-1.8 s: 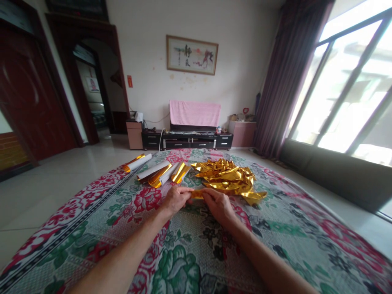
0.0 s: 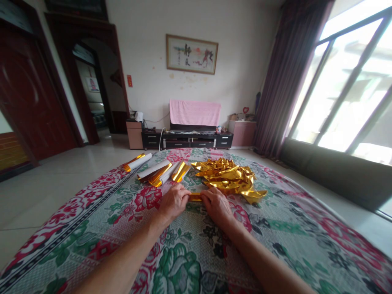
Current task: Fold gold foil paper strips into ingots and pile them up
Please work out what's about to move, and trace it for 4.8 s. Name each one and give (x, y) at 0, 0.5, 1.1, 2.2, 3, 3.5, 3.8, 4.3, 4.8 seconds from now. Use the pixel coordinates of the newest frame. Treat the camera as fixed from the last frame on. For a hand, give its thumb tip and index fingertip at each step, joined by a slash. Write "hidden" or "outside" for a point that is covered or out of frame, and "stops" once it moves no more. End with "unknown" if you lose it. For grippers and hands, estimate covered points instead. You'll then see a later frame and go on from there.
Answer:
left hand: (187, 194)/(192, 194) (191, 193)/(194, 188) (191, 193)/(195, 188) (191, 194)/(195, 188) (192, 195)/(196, 189) stops
right hand: (203, 195)/(200, 198) (206, 192)/(199, 190) (204, 192)/(197, 189) (205, 192)/(199, 188) (205, 192)/(198, 189) (205, 192)/(198, 189) stops

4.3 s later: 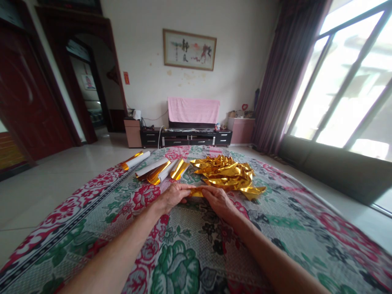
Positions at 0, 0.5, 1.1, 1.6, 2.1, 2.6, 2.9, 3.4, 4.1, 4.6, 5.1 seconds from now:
right hand: (204, 190)/(196, 188) (204, 190)/(196, 190) (204, 190)/(196, 192) (204, 190)/(196, 191) (204, 190)/(197, 195) (204, 190)/(199, 198) (204, 190)/(201, 200) (204, 190)/(196, 190) stops

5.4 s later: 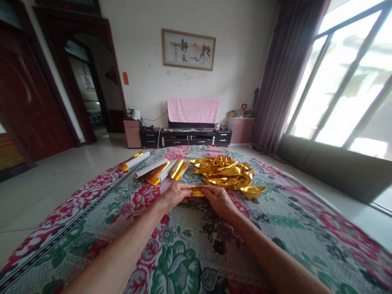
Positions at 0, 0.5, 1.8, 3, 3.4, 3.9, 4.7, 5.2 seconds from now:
right hand: (204, 189)/(196, 188) (203, 190)/(196, 192) (204, 190)/(198, 196) (203, 189)/(198, 197) (204, 189)/(196, 193) (204, 189)/(203, 199) stops

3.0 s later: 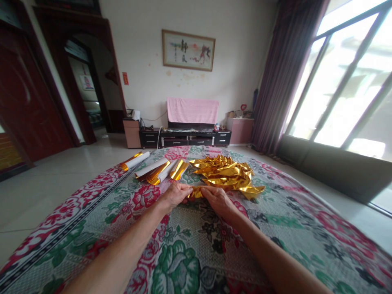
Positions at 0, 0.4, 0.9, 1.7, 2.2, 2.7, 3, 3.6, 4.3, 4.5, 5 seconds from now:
left hand: (194, 189)/(197, 190) (193, 193)/(198, 190) (193, 191)/(198, 189) (193, 191)/(198, 188) (194, 190)/(198, 187) (193, 191)/(198, 188) (194, 191)/(198, 189) (193, 188)/(198, 188) (193, 188)/(197, 188) (192, 188)/(196, 187) (189, 178)/(190, 186)
right hand: (203, 189)/(198, 197) (204, 189)/(196, 193) (203, 189)/(203, 199) (204, 189)/(207, 199) (204, 188)/(205, 199) (203, 188)/(205, 199) (203, 187)/(201, 197) (202, 184)/(201, 195) (202, 182)/(198, 193) (201, 182)/(195, 191) (207, 177)/(200, 180)

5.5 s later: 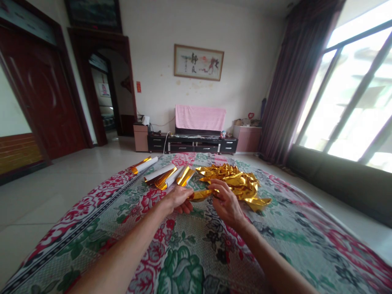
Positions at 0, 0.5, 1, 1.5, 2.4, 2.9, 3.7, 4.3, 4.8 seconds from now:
gold foil paper ingot: (202, 194) (201, 197) (207, 197) (219, 203) hidden hidden (234, 204) stops
gold foil sheet with white back: (185, 176) (185, 176) (185, 176) (185, 176) (185, 176) (185, 176) (185, 176) (183, 180) (195, 191)
left hand: (194, 189)/(194, 199) (192, 183)/(190, 189) (197, 197)/(198, 197) (212, 203)/(214, 204) (223, 202)/(222, 203) (223, 202)/(221, 200) (186, 183)/(183, 183) (179, 187)/(176, 192) (203, 207)/(198, 202)
right hand: (217, 199)/(209, 189) (216, 199)/(211, 199) (222, 197)/(216, 195) (228, 192)/(221, 192) (225, 196)/(223, 199) (224, 194)/(221, 196) (195, 202)/(189, 200) (200, 201)/(194, 186) (206, 196)/(208, 187)

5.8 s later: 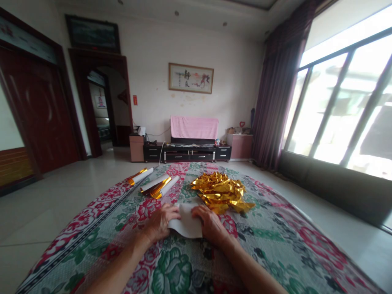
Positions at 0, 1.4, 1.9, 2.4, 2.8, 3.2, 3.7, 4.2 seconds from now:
gold foil sheet with white back: (186, 221) (186, 215) (185, 215) (182, 212) (183, 211) stops
left hand: (170, 226)/(183, 221) (175, 212)/(179, 208) (172, 213)/(177, 197) (175, 203)/(175, 202) (176, 203)/(176, 203) (175, 203)/(176, 204) (174, 202)/(174, 203) (173, 204)/(174, 208)
right hand: (202, 223)/(193, 220) (198, 217)/(198, 204) (199, 216)/(194, 205) (198, 210)/(194, 202) (197, 205)/(197, 200) (199, 204)/(197, 206) stops

